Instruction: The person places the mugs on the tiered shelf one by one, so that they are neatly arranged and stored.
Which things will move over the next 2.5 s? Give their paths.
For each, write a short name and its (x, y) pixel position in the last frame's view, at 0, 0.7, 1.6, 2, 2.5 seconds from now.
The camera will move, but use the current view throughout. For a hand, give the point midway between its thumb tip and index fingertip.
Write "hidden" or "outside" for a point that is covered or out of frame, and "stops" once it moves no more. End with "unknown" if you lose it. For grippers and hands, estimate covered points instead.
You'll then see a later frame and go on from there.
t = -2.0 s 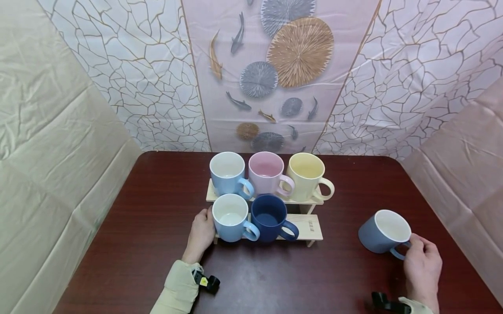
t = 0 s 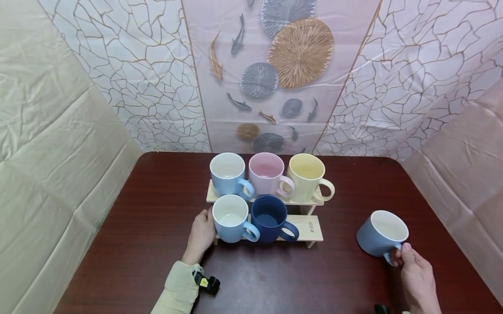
light blue mug with white interior: (383, 233) (363, 225) (324, 222) (316, 221) hidden
right hand: (401, 248) (387, 243) (350, 236) (342, 233) unknown

